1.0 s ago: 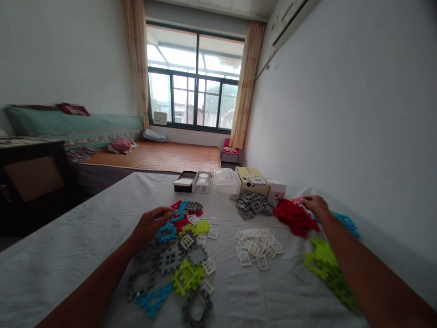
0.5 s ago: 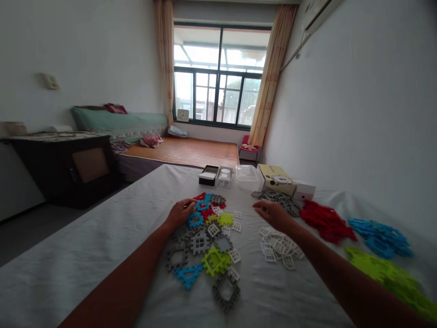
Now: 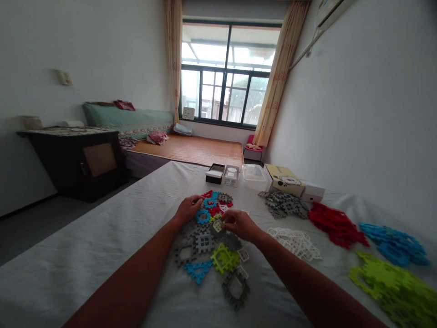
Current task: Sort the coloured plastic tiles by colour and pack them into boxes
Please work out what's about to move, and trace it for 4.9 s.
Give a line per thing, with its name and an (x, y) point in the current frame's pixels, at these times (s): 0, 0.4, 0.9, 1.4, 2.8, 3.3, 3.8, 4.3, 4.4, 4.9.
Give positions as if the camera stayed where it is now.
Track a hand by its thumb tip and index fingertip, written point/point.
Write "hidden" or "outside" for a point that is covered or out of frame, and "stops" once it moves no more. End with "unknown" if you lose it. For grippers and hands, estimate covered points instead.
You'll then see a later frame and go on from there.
small grey tile: (219, 229) (224, 225) (274, 191) hidden hidden hidden hidden hidden hidden hidden
grey lattice tile: (203, 241) (203, 241) (203, 241) (203, 241) (275, 200) hidden hidden hidden hidden hidden
grey square tile: (231, 242) (231, 242) (231, 242) (231, 242) (231, 242) (233, 241) (265, 200) hidden hidden hidden
small solid green tile: (234, 217) (234, 217) (234, 217) (234, 217) (234, 217) (234, 217) (234, 217) (234, 217) (234, 217) (277, 232)
right hand: (223, 228)/(222, 222) (229, 221)/(226, 217) (277, 193)/(278, 191) (252, 209)/(251, 209) (278, 199)/(280, 195) (236, 254)/(226, 244) (268, 199)/(265, 196) (238, 217)/(236, 213) (232, 222)/(232, 213) (276, 235)/(276, 227)

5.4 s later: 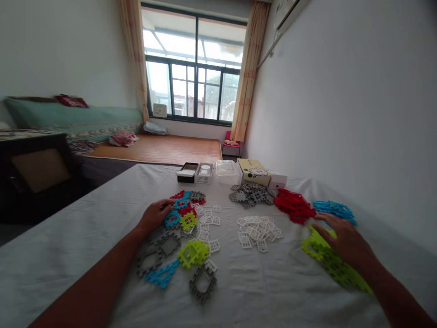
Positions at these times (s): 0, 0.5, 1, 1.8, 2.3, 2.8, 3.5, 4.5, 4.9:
small green lattice tile: (188, 221) (189, 223) (225, 223) hidden hidden hidden hidden hidden hidden
large green frame tile: (194, 253) (194, 253) (194, 253) (194, 253) (197, 251) (336, 252) hidden hidden hidden
right hand: (311, 228)/(311, 221) (187, 232)/(190, 220) (228, 230)/(224, 220) (236, 251)/(231, 243) (203, 259)/(190, 239) (326, 256)/(332, 241) (198, 268)/(196, 245) unknown

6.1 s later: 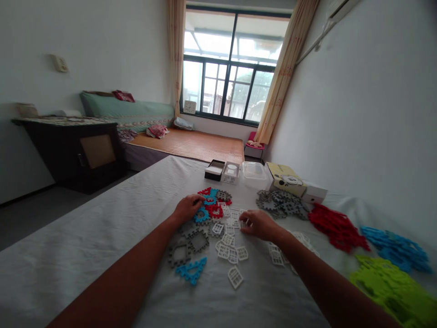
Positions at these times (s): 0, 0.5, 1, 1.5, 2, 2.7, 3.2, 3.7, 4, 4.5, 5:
white window tile: (242, 253) (242, 253) (249, 244) hidden hidden hidden hidden hidden hidden hidden hidden
white window tile: (243, 224) (276, 220) hidden hidden hidden hidden hidden hidden hidden hidden hidden
white window tile: (229, 231) (229, 231) (229, 231) (229, 231) (229, 231) (229, 231) (229, 231) (241, 237) (269, 228) hidden hidden
right hand: (244, 229)/(240, 223) (274, 220)/(268, 220) (250, 246)/(245, 244) (239, 240)/(230, 237) (259, 227)/(252, 227) (238, 245)/(233, 242) (249, 232)/(242, 224) (244, 242)/(239, 239) (265, 224)/(261, 224) (240, 241)/(236, 236) (250, 231)/(246, 232)

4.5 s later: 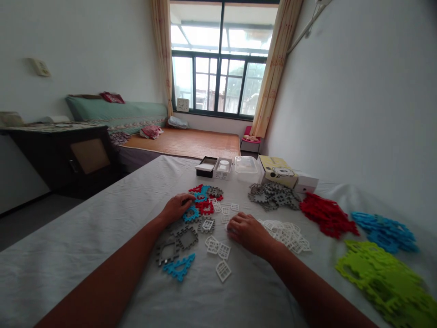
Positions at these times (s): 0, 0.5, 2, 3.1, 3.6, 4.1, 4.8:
white window tile: (212, 245) (212, 245) (212, 245) (212, 245) (212, 245) (209, 242) (222, 227)
white window tile: (224, 251) (224, 251) (224, 251) (224, 251) (224, 251) (221, 249) (231, 233)
white window tile: hidden hidden (231, 232) (231, 232) (251, 224) hidden hidden
white window tile: hidden hidden (242, 229) (260, 218) hidden hidden hidden
right hand: (229, 236)/(226, 231) (239, 225)/(235, 226) (242, 220)/(236, 217) (252, 221)/(252, 219) (249, 222)/(244, 222) (221, 279)/(207, 261) (232, 229)/(228, 224)

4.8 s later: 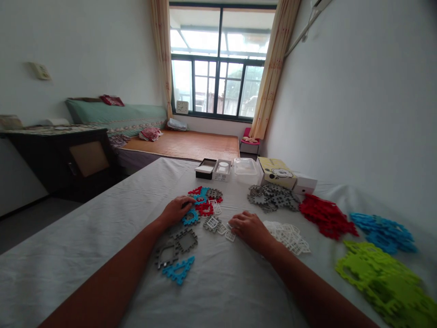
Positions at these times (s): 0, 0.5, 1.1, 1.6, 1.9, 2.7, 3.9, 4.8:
white window tile: (221, 229) (221, 229) (221, 229) (221, 229) (233, 234) (266, 220) hidden hidden
white window tile: (230, 235) (230, 236) (230, 236) (230, 236) (231, 241) (248, 238) hidden hidden
white window tile: (212, 222) (212, 222) (212, 222) (212, 222) (212, 222) (212, 222) (209, 233) (217, 230)
small grey square frame tile: (212, 225) (212, 225) (212, 225) (212, 225) (212, 225) (212, 225) (212, 234) (224, 218)
right hand: (231, 231)/(228, 226) (265, 215)/(263, 217) (239, 225)/(235, 225) (236, 230)/(230, 224) (228, 246)/(226, 241) (266, 218)/(261, 220) (216, 249)/(213, 240) (228, 228)/(224, 210)

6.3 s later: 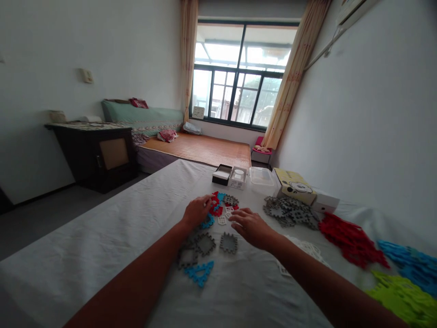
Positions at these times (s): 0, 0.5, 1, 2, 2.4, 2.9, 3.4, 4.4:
white window tile: hidden hidden (242, 228) (242, 228) (242, 228) (242, 228) (242, 228) (253, 230)
white window tile: hidden hidden hidden (252, 236) (251, 235) (278, 229) hidden hidden
right hand: (232, 227)/(227, 223) (245, 233)/(238, 230) (247, 237)/(246, 233) (269, 226)/(268, 225) (253, 238)/(251, 237) (268, 227)/(264, 227) (249, 242)/(243, 238) (259, 233)/(252, 233)

